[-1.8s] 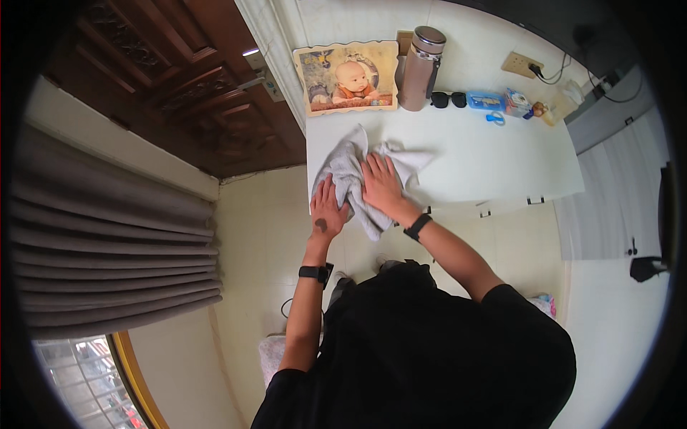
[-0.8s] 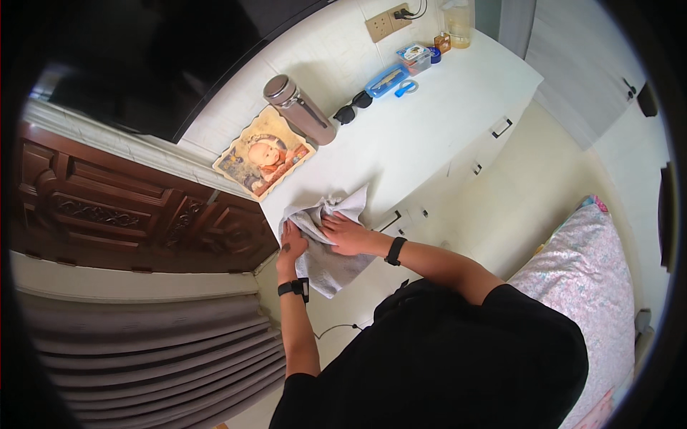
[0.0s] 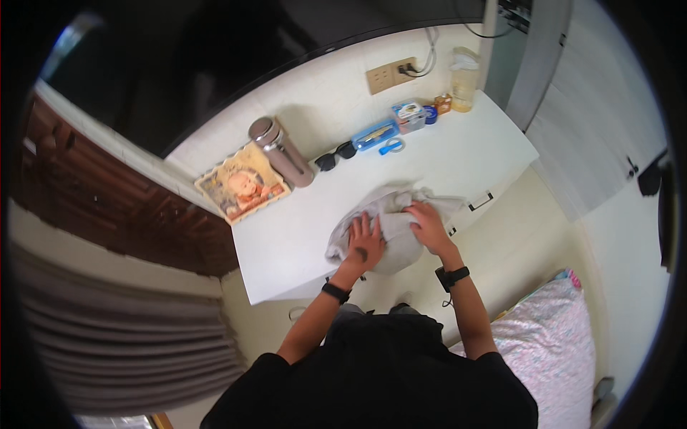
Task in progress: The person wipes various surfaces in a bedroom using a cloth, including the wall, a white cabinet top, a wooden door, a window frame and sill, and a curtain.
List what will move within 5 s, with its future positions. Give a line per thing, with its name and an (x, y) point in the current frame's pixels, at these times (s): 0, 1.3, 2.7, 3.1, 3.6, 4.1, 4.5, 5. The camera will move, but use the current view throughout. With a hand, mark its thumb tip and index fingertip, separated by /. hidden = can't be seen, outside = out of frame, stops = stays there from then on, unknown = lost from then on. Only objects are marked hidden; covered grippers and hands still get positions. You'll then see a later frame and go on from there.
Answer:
light grey cloth: (391, 225) (282, 258) (360, 279) (360, 273) (369, 298) (373, 323) (337, 320) (293, 339)
white drawer with black handle: (349, 279) (349, 279) (349, 279) (346, 269) (350, 279) (352, 292) stops
left hand: (382, 242)/(375, 218) (285, 285)/(269, 260) (352, 285)/(354, 273) (355, 282)/(356, 268) (360, 310)/(363, 295) (366, 328)/(366, 312) (329, 344)/(336, 329) (288, 352)/(289, 330)
right hand: (413, 225)/(408, 211) (289, 261)/(287, 244) (372, 286)/(371, 268) (373, 282)/(373, 260) (383, 305)/(381, 285) (387, 328)/(382, 314) (360, 324)/(350, 311) (311, 341)/(297, 329)

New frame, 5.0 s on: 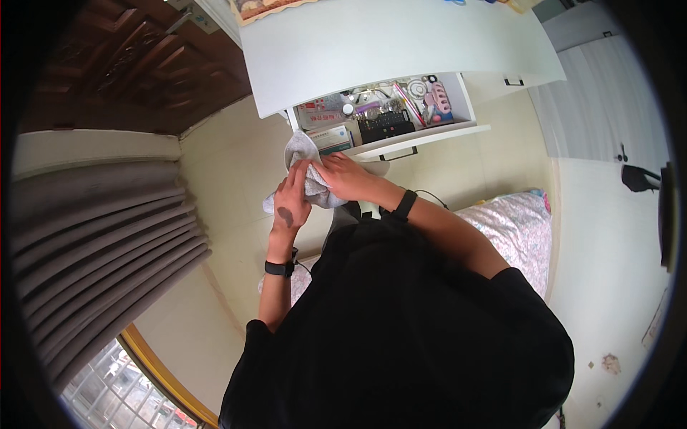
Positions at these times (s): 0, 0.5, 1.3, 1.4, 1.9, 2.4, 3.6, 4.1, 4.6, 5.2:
light grey cloth: (308, 175) (309, 177) (410, 151) (412, 148) (404, 172) (386, 171) (376, 163) (388, 186) (387, 196) (382, 197)
white drawer with black handle: (381, 123) (381, 123) (381, 123) (381, 123) (384, 124) (387, 132) (382, 133) (392, 144) (389, 138) (384, 135)
left hand: (299, 194)/(309, 159) (309, 190)/(306, 163) (405, 168)/(409, 138) (410, 168)/(413, 138) (387, 186)/(404, 158) (363, 182)/(380, 157) (361, 170)/(376, 130) (371, 195)/(383, 157) (376, 202)/(376, 163) (369, 205)/(372, 171)
right hand: (328, 179)/(313, 161) (330, 177)/(313, 163) (431, 154)/(420, 143) (436, 154)/(426, 144) (424, 164)/(410, 157) (405, 162)/(396, 153) (394, 157)/(389, 152) (401, 179)/(398, 172) (396, 184)/(392, 177) (389, 182)/(384, 171)

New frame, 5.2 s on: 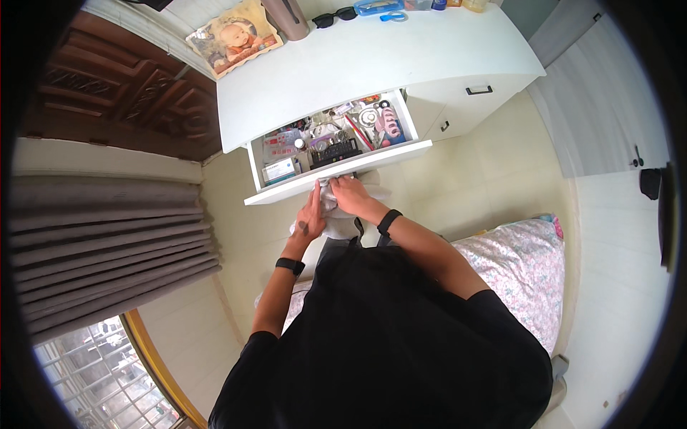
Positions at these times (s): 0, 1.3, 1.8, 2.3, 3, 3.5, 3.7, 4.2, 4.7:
light grey cloth: (330, 208) (326, 178) (278, 117) (287, 109) (249, 149) (219, 151) (190, 133) (121, 89) (87, 113)
white drawer with black handle: (333, 150) (325, 158) (320, 157) (315, 155) (315, 155) hidden hidden hidden hidden
left hand: (316, 215)/(313, 181) (313, 189)/(317, 164) (264, 143)/(271, 118) (273, 134)/(270, 105) (245, 174)/(237, 150) (206, 162)/(211, 144) (182, 142)/(181, 124) (116, 106)/(111, 98) (89, 122)/(85, 120)
right hand: (339, 195)/(335, 184) (340, 166)/(338, 162) (315, 116)/(299, 87) (304, 130)/(296, 98) (264, 166)/(250, 138) (226, 156)/(219, 137) (205, 140)/(199, 121) (137, 90)/(130, 78) (93, 116)/(83, 109)

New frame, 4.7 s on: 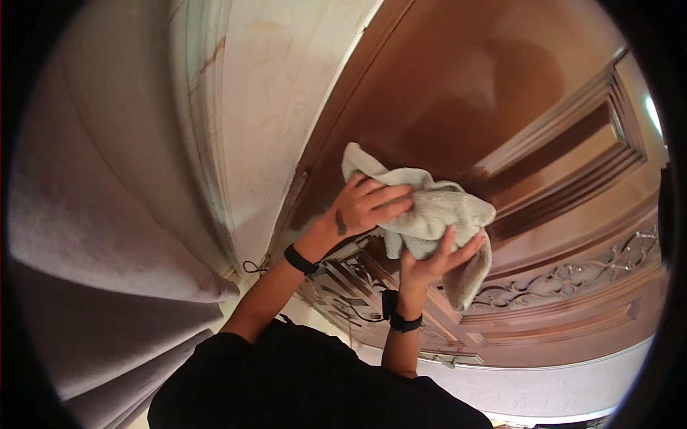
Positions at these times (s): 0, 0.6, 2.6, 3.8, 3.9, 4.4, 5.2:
light grey cloth: (429, 214) (352, 227) (461, 353) (345, 240) (337, 246) (343, 285) (452, 354)
left hand: (392, 208)/(407, 200) (343, 225)/(332, 202) (437, 351)/(449, 348) (319, 231)/(324, 223) (319, 247)/(316, 227) (341, 278)/(344, 271) (432, 342)/(442, 345)
right hand: (416, 233)/(451, 222) (355, 254)/(350, 232) (462, 357)/(478, 354) (353, 260)/(353, 242) (347, 267)/(343, 250) (351, 299)/(347, 293) (448, 363)/(456, 356)

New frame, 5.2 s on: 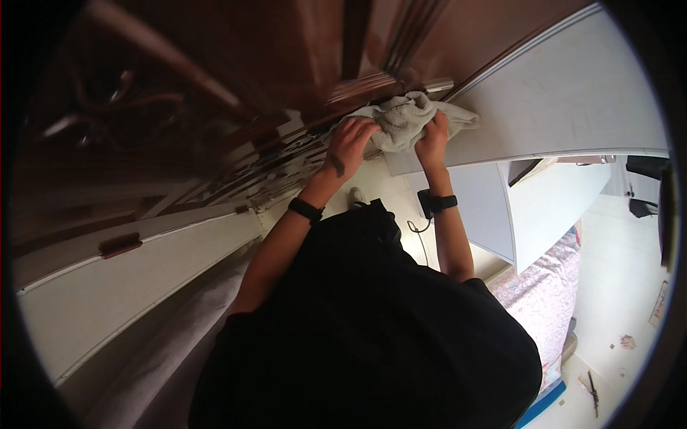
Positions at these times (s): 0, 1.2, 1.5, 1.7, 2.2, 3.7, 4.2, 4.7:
light grey cloth: (405, 120) (348, 163) (266, 249) (215, 281) (112, 364) (152, 409) outside outside
grey pleated curtain: (140, 359) (140, 359) (140, 359) (140, 359) (140, 359) (140, 359) (140, 359) outside
left hand: (359, 138)/(375, 128) (343, 203)/(342, 201) (262, 262)/(258, 254) (226, 302)/(219, 293) (138, 390)/(132, 398) outside outside outside
right hand: (418, 130)/(415, 115) (367, 165)/(361, 166) (279, 245)/(266, 239) (239, 276)/(226, 266) (117, 331)/(87, 325) (168, 379)/(143, 372) outside outside

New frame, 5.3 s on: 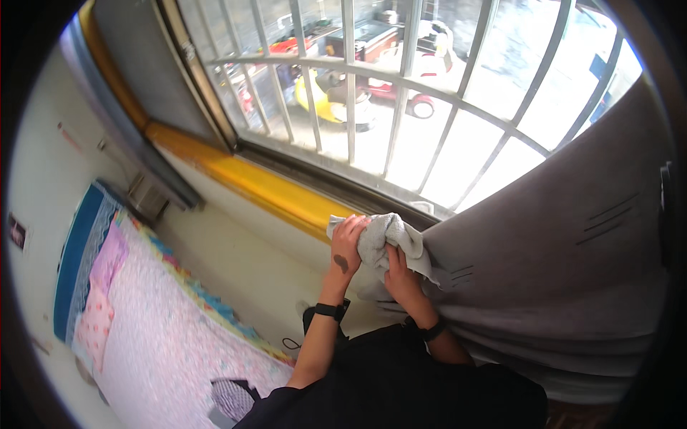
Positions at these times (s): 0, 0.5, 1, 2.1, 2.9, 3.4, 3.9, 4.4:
light grey cloth: (389, 239) (340, 209) (320, 198) (474, 274) (363, 223) (303, 193) (252, 173) (237, 176)
grey pleated curtain: (558, 268) (573, 351) (555, 372) (555, 372) (555, 372) (555, 372) hidden hidden
left hand: (365, 235)/(367, 219) (308, 210)/(317, 198) (290, 205)/(294, 190) (440, 286)/(456, 269) (326, 239)/(335, 215) (280, 199)/(283, 185) (235, 172)/(240, 165) (223, 178)/(230, 164)
right hand: (392, 266)/(388, 240) (329, 235)/(330, 212) (310, 221)/(307, 199) (476, 284)/(482, 275) (360, 249)/(359, 232) (296, 220)/(295, 201) (239, 201)/(244, 184) (224, 199)/(228, 177)

